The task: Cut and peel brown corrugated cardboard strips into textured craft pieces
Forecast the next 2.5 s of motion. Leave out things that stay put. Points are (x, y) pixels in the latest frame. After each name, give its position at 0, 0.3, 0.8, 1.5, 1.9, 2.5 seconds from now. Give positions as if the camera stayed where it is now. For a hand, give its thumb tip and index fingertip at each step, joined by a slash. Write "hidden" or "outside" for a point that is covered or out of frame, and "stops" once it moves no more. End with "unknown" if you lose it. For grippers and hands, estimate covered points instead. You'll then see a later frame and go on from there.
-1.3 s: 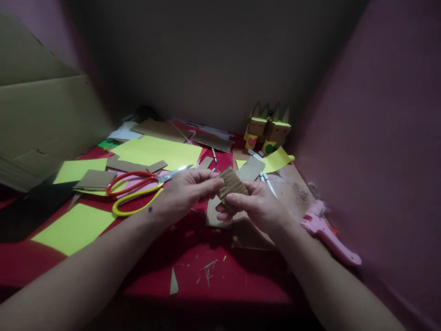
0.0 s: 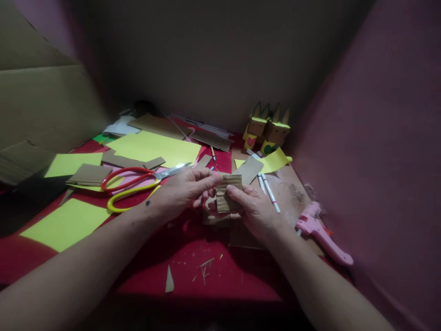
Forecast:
left hand: (227, 181)/(221, 192) (231, 188)/(225, 193) (234, 182)/(224, 202) (225, 178)/(221, 191) (224, 192)/(217, 193) (224, 189)/(217, 191)
right hand: (226, 187)/(216, 189) (227, 185)/(219, 183) (233, 180)/(239, 189) (231, 186)/(239, 185) (231, 185)/(241, 183) (233, 186)/(236, 174)

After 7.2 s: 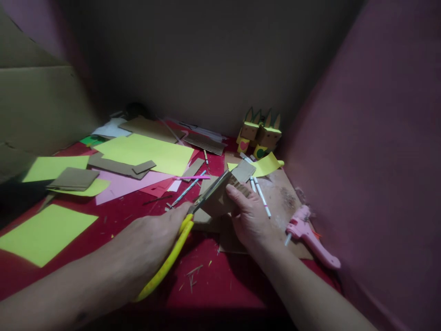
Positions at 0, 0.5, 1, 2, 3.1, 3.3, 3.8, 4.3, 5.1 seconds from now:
small folded brown corrugated cardboard strip: (224, 195) (222, 197) (220, 199) (212, 187) (211, 198) (213, 197) (223, 182) (227, 182) (215, 179)
right hand: (228, 186)/(228, 186) (226, 187)/(225, 185) (229, 185)/(229, 183) (217, 207)/(217, 197) (215, 192)/(215, 195) (216, 194)/(217, 204) (225, 179)/(225, 185) (232, 180)/(232, 164) (226, 192)/(223, 191)

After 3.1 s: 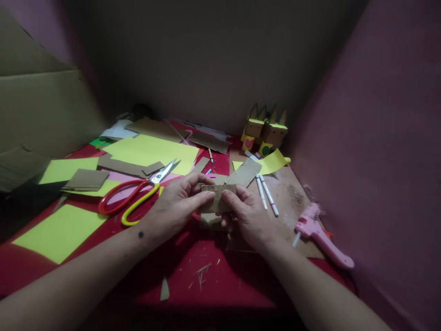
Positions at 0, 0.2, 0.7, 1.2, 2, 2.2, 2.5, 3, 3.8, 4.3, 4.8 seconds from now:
small folded brown corrugated cardboard strip: (218, 197) (220, 195) (230, 180) (234, 180) (221, 177) (228, 180) (227, 187) (235, 190) (229, 191) stops
left hand: (221, 194)/(216, 186) (230, 203)/(229, 197) (235, 189)/(233, 196) (223, 180)/(229, 167) (213, 171)/(219, 176) (221, 174)/(225, 179) (229, 188)/(230, 183) (224, 195)/(236, 187) (229, 190)/(226, 194) (228, 191)/(225, 195) (229, 190)/(220, 194)
right hand: (222, 190)/(222, 193) (223, 193)/(224, 203) (232, 177)/(232, 183) (239, 177)/(238, 162) (233, 191)/(230, 189) (232, 185)/(240, 181) (231, 187)/(233, 181) (240, 179)/(235, 185) (234, 181)/(227, 187) (236, 182)/(228, 186) (230, 186)/(228, 193)

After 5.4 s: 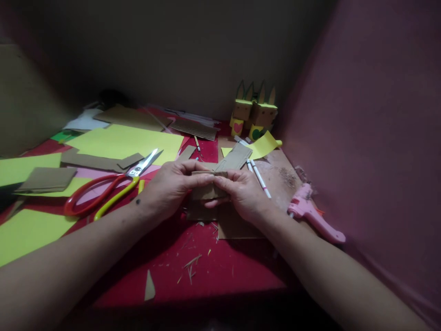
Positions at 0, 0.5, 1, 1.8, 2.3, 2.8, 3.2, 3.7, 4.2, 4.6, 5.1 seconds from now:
small folded brown corrugated cardboard strip: (212, 184) (213, 179) (215, 175) (215, 178) (218, 174) (211, 181) (214, 187) (213, 187) (213, 190) (212, 187) (206, 186)
left hand: (217, 176)/(212, 177) (213, 177)/(205, 180) (218, 185)/(214, 191) (214, 181)/(210, 196) (219, 185)/(214, 196) (209, 174)/(209, 179) (214, 179)/(214, 181) (212, 180)/(210, 184) (209, 181)/(208, 188) (205, 178)/(197, 187) (205, 172)/(202, 180)
right hand: (210, 178)/(204, 179) (212, 179)/(211, 180) (212, 181)/(217, 179) (214, 182)/(215, 185) (213, 183)/(214, 181) (212, 181)/(206, 182) (216, 177)/(216, 191) (219, 180)/(221, 197) (215, 182)/(215, 196) (217, 174)/(216, 189) (204, 188)/(208, 195)

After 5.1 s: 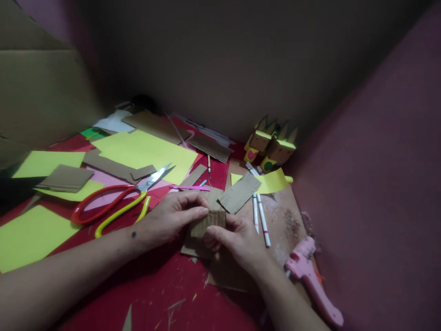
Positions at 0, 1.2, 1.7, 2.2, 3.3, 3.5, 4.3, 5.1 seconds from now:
small folded brown corrugated cardboard strip: (209, 223) (220, 213) (218, 214) (215, 211) (212, 201) (213, 205) (220, 213) (223, 214)
left hand: (212, 211)/(207, 217) (221, 225)/(207, 241) (213, 209)/(219, 198) (211, 221)/(229, 208) (210, 197)/(210, 212) (210, 197)/(206, 214) (205, 212)/(222, 202) (204, 219)/(223, 204)
right hand: (207, 226)/(208, 231) (214, 225)/(216, 219) (223, 217)/(217, 197) (227, 216)/(217, 203) (217, 226)/(223, 207) (223, 229)/(232, 221) (224, 235)/(223, 220) (224, 232)/(222, 215)

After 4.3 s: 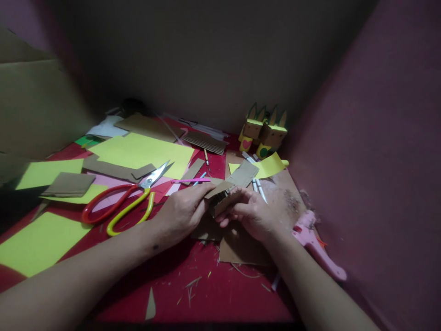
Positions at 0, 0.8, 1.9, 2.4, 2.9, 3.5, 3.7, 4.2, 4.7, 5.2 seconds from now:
small folded brown corrugated cardboard strip: (222, 197) (225, 196) (213, 190) (214, 195) (223, 193) (218, 205) (218, 205) (217, 196) (218, 189) (226, 188)
left hand: (208, 197)/(222, 188) (207, 203)/(224, 188) (213, 186)/(216, 177) (207, 178)/(217, 183) (221, 202)/(225, 184) (210, 185)/(211, 195) (210, 184)/(207, 197) (206, 183)/(201, 196) (212, 194)/(215, 186) (207, 181)/(207, 180)
right hand: (229, 215)/(225, 202) (228, 212)/(224, 198) (229, 215)/(227, 188) (223, 209)/(218, 192) (229, 213)/(225, 190) (218, 221)/(223, 201) (220, 223)/(221, 192) (234, 197)/(227, 187) (227, 199)/(224, 192) (238, 199)/(232, 187)

